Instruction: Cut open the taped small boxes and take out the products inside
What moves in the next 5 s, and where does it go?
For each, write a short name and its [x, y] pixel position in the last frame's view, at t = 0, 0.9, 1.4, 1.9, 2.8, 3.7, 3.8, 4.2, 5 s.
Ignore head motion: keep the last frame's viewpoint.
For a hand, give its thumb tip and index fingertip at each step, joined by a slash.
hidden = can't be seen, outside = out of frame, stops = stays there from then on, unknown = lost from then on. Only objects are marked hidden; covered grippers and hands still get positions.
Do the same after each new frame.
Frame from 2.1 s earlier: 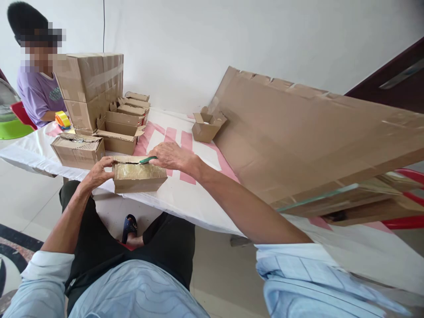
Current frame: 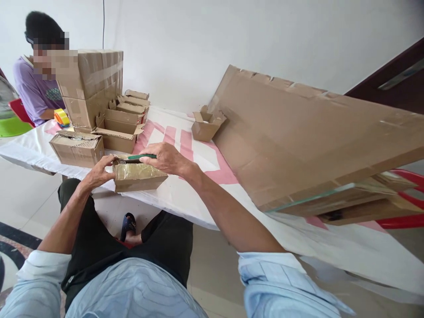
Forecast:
green utility knife: [140, 157] [181, 183] hidden hidden [187, 191] stops
green and clear snack bag: hidden [143, 171] [143, 171] [143, 171] [143, 171] [143, 171] [143, 171] [143, 171] [129, 178]
left hand: [118, 174]/[121, 159] [124, 180]/[119, 151] [122, 179]/[119, 150] [125, 170]/[120, 153] [119, 167]/[119, 155] [121, 176]/[117, 154] [121, 182]/[117, 155] [124, 190]/[115, 158] [126, 190]/[118, 158]
right hand: [141, 158]/[137, 161] [181, 189]/[180, 184] [150, 167]/[159, 152] [169, 161]/[168, 152] [156, 171]/[157, 171] [160, 172]/[159, 172] [162, 172]/[161, 171] [153, 169]/[148, 169] [137, 174]/[137, 179]

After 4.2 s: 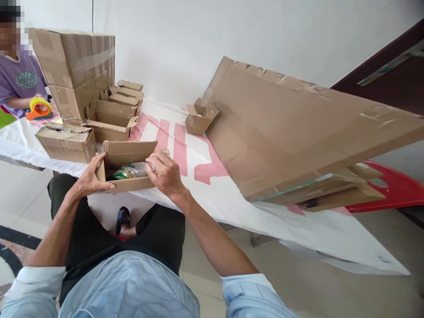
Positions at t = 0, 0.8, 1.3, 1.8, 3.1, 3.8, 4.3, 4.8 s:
green and clear snack bag: [129, 171] [120, 173] [119, 172] [127, 133] [131, 93] [138, 104] [138, 116] [143, 101]
left hand: [116, 185]/[107, 153] [118, 185]/[110, 153] [118, 183]/[112, 154] [117, 175]/[115, 150] [128, 133]/[124, 120] [127, 133]/[122, 120] [128, 139]/[122, 130] [130, 133]/[125, 118]
right hand: [146, 164]/[140, 163] [130, 169]/[130, 174] [124, 171]/[126, 175] [144, 100]/[147, 113] [134, 128]/[135, 131] [135, 127]/[137, 128] unknown

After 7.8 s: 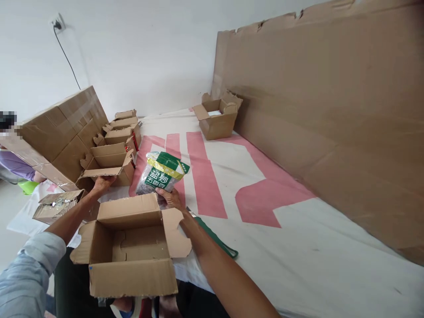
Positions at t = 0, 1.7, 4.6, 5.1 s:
small cardboard box with yellowish tape: [131, 246] [131, 246] [136, 224] [107, 176]
green and clear snack bag: [161, 175] hidden [115, 171] hidden
open empty small cardboard box: [109, 165] [116, 149] stops
left hand: [119, 175]/[116, 177] [145, 180]/[156, 171] [122, 251]/[130, 248] [98, 187]/[102, 184]

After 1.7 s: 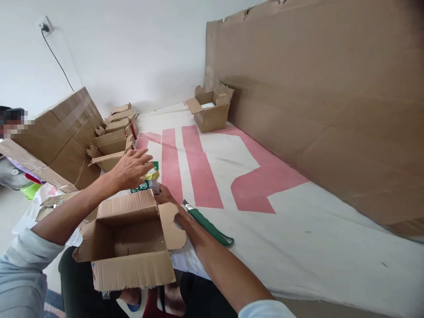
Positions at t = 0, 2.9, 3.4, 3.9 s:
small cardboard box with yellowish tape: [131, 240] [135, 221] [106, 176] [105, 175]
left hand: [142, 177]/[151, 168] [123, 247]/[131, 244] [97, 188]/[101, 184] [98, 191]/[99, 181]

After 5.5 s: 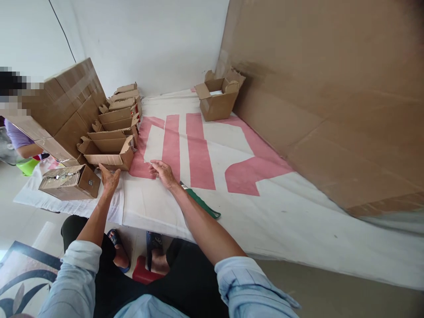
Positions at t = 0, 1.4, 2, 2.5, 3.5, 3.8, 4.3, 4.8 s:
green utility knife: [201, 201] [193, 198] [195, 200] [195, 200] [193, 197] [193, 197] [194, 198] [140, 209]
small cardboard box with torn corrugated top: [70, 182] [70, 182] [75, 189] [89, 193] [123, 193] [123, 194] [128, 197] [127, 203]
left hand: [120, 170]/[105, 160] [117, 236]/[117, 246] [58, 186]/[49, 186] [72, 199]/[64, 191] [93, 196]/[98, 189] [98, 200]/[102, 192] [104, 206]/[107, 192] [103, 216]/[107, 197]
right hand: [149, 162]/[150, 163] [197, 203]/[198, 197] [199, 203]/[200, 199] [199, 204]/[201, 200] [198, 202]/[199, 198] [198, 203]/[199, 198] [197, 204]/[199, 200] [144, 205]/[151, 202]

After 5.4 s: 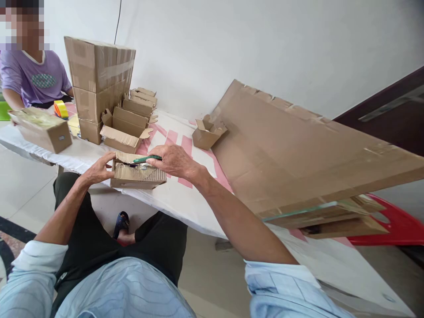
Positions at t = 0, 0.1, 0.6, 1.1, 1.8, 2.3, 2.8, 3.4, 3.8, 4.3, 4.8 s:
green utility knife: [146, 159] [143, 160] [157, 157] [170, 160] [180, 169] [159, 169] [193, 180] hidden hidden [181, 192] [181, 192]
left hand: [117, 174]/[125, 160] [117, 173]/[125, 161] [118, 170]/[124, 160] [119, 170]/[126, 159] [118, 174]/[128, 160] [120, 176]/[128, 161] [116, 174]/[124, 160] [119, 177]/[128, 164] [119, 181]/[129, 167] [115, 182]/[127, 171] unknown
right hand: [147, 159]/[149, 164] [145, 159]/[148, 164] [158, 157]/[161, 161] [172, 162]/[170, 164] [181, 171]/[177, 172] [165, 169]/[162, 169] [193, 182]/[191, 182] [140, 167]/[146, 167] [145, 169]/[148, 173] [143, 167]/[147, 170] [175, 171]/[176, 173]

